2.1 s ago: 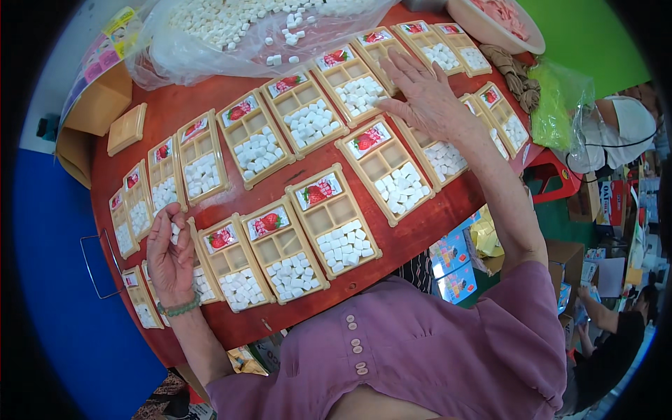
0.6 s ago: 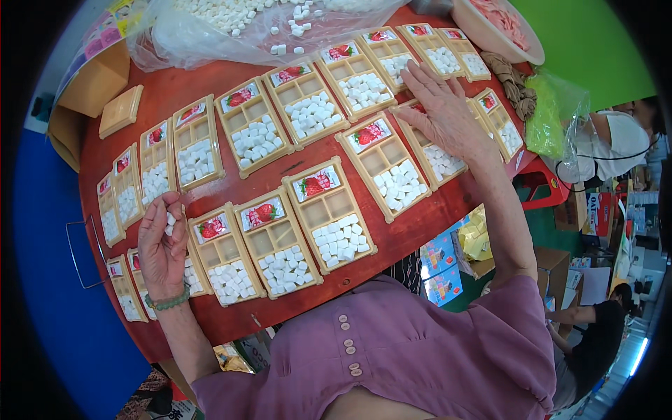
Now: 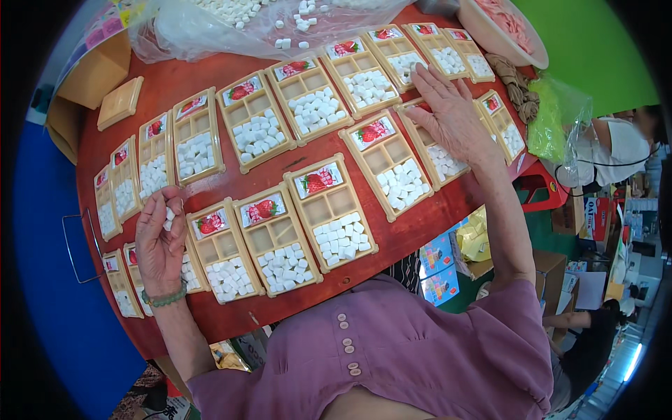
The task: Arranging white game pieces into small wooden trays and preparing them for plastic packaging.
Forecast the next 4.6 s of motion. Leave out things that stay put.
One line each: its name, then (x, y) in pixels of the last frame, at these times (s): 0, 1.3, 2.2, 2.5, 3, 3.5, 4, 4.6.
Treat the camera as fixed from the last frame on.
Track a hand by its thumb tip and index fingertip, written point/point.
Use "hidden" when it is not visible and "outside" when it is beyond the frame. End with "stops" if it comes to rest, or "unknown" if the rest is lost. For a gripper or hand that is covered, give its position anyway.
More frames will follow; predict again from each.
handful of small white pieces: (168, 217) (172, 221) (171, 219) (167, 220) (163, 217) (163, 216) (206, 197) (325, 139)
left hand: (157, 200)/(171, 187) (163, 202)/(175, 190) (161, 201)/(174, 188) (156, 202)/(170, 189) (149, 200)/(164, 188) (151, 199)/(166, 187) (193, 163)/(218, 164) (326, 95)/(349, 108)
right hand: (407, 112)/(415, 73) (397, 95)/(406, 57) (417, 61)/(414, 56) (419, 61)/(417, 55) (429, 64)/(428, 59) (412, 79)/(414, 75) (418, 79)/(417, 70) (359, 144)/(356, 133)

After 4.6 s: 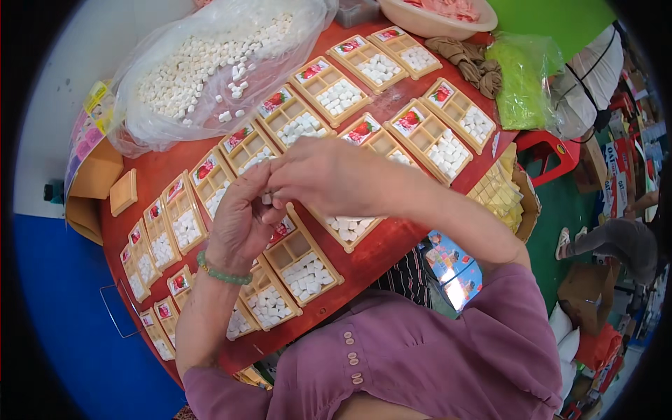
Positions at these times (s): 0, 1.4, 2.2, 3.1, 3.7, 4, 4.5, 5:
handful of small white pieces: (267, 198) (249, 194) (214, 89) hidden hidden hidden hidden hidden
left hand: (256, 160)/(280, 164) (244, 167)/(263, 169) (217, 65)/(229, 67) (196, 239)/(199, 238) (210, 264)/(210, 256) (215, 261)/(215, 253) (149, 246)/(183, 238) (153, 217)/(179, 190)
right hand: (294, 194)/(287, 187) (391, 71)/(384, 53) (384, 90)/(380, 61) (351, 10)/(355, 5) (361, 7)/(368, 7) (362, 5)/(369, 8) (350, 13)/(356, 1) (355, 9)/(367, 6)

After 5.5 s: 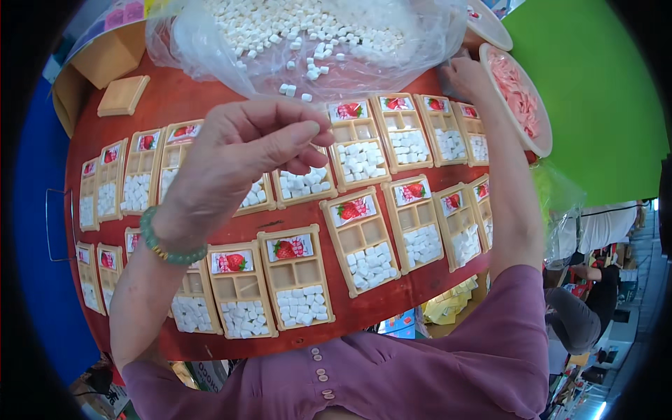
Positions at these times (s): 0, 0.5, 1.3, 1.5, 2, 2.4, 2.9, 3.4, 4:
stack of clear plastic lids: (449, 78) (459, 81) (463, 76) (461, 75) (471, 74) (471, 81) (472, 79) (469, 75) (491, 80)
left hand: (304, 123)/(327, 122) (336, 128)/(345, 133) (404, 109)/(402, 124) (426, 81)/(425, 94) (470, 71)/(467, 75) (458, 74)/(459, 74) (457, 73)/(457, 72) (457, 78)/(462, 79) (469, 48)/(486, 58)
right hand: (448, 70)/(458, 75) (455, 74)/(462, 71) (463, 54)/(468, 62) (460, 55)/(469, 63) (458, 80)/(465, 75) (464, 106)/(461, 76) (470, 103)/(465, 82) (461, 98)/(466, 87) (472, 100)/(478, 90)

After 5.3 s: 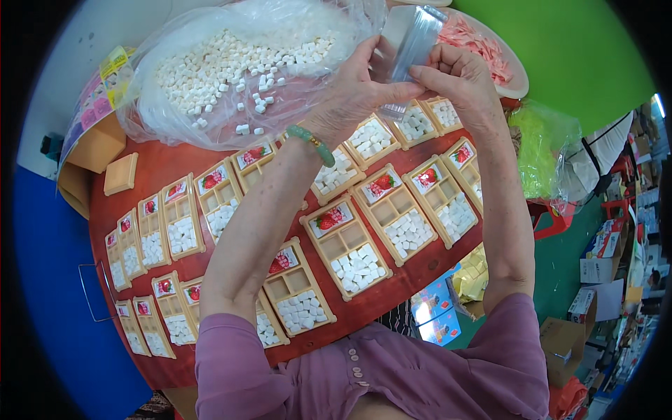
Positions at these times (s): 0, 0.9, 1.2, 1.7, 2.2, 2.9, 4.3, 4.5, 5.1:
stack of clear plastic lids: (407, 55) (405, 52) (399, 50) (403, 58) (399, 62) (391, 76) (430, 109) (436, 112) (443, 123)
left hand: (423, 92)/(403, 54) (412, 34)/(418, 28) (411, 33)/(426, 29) (404, 40)/(414, 41) (400, 50)/(411, 58) (390, 49)/(402, 57) (432, 86)/(435, 73) (444, 91)/(437, 64) (468, 115)/(421, 61)
right hand: (413, 70)/(416, 71) (423, 21)/(415, 27) (421, 35)/(423, 49) (423, 58)/(417, 42) (418, 115)/(417, 100) (485, 122)/(487, 120) (459, 128)/(453, 134) (463, 132)/(451, 129) (485, 144)/(465, 121)

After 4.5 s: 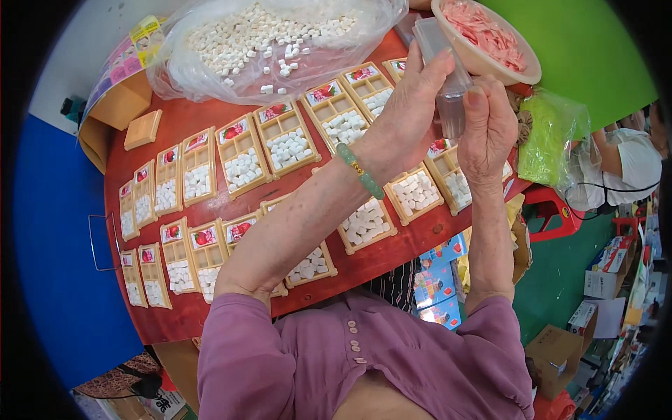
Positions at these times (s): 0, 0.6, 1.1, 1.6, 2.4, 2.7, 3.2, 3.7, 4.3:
stack of clear plastic lids: (444, 73) (449, 81) (432, 111) (327, 85) (259, 172) (309, 231) (350, 285) (385, 282) (391, 277)
smaller stack of clear plastic lids: hidden hidden (478, 98) (460, 60) hidden hidden hidden hidden hidden
left hand: (450, 52)/(448, 37) (465, 64)/(434, 33) (436, 93)/(461, 83) (327, 89)/(346, 80) (252, 188)/(289, 163) (343, 273)/(320, 199) (368, 332)/(376, 270) (396, 322)/(405, 263) (405, 316)/(409, 254)
right hand: (467, 90)/(459, 91) (487, 100)/(470, 83) (529, 123)/(508, 122) (475, 60)/(480, 66) (387, 62)/(385, 53) (324, 259)/(315, 247) (366, 306)/(360, 302) (402, 298)/(394, 292) (407, 295)/(401, 289)

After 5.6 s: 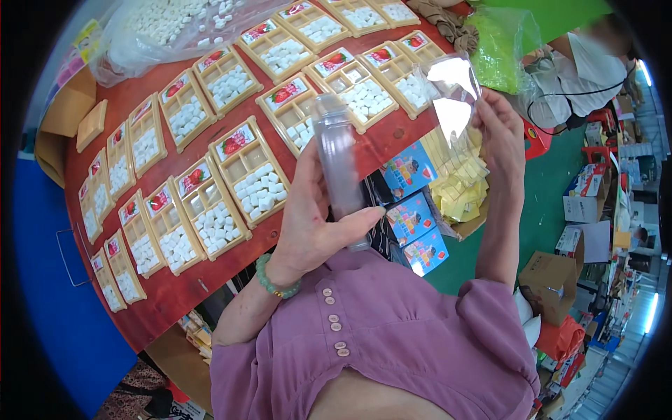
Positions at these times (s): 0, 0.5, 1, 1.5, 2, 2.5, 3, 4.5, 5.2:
stack of clear plastic lids: (340, 168) (326, 157) (318, 178) (313, 172) (309, 168) (308, 162) (327, 177) (313, 230) (297, 225)
single clear plastic lid: (452, 100) (406, 85) (372, 153) (377, 155) (378, 162) (373, 164) (387, 159) (381, 194) (382, 199)
left hand: (380, 217)/(330, 135) (354, 203)/(342, 128) (340, 232)/(337, 147) (335, 229)/(329, 134) (317, 225)/(334, 142) (324, 211)/(327, 140) (321, 244)/(347, 140) (302, 306)/(341, 187) (299, 282)/(329, 187)
right hand: (480, 99)/(473, 92) (448, 97)/(439, 80) (396, 170)/(386, 162) (401, 179)/(406, 185) (402, 185)/(410, 194) (391, 174)/(402, 184) (397, 163)/(403, 183) (415, 189)/(408, 196) (405, 200)/(413, 201)

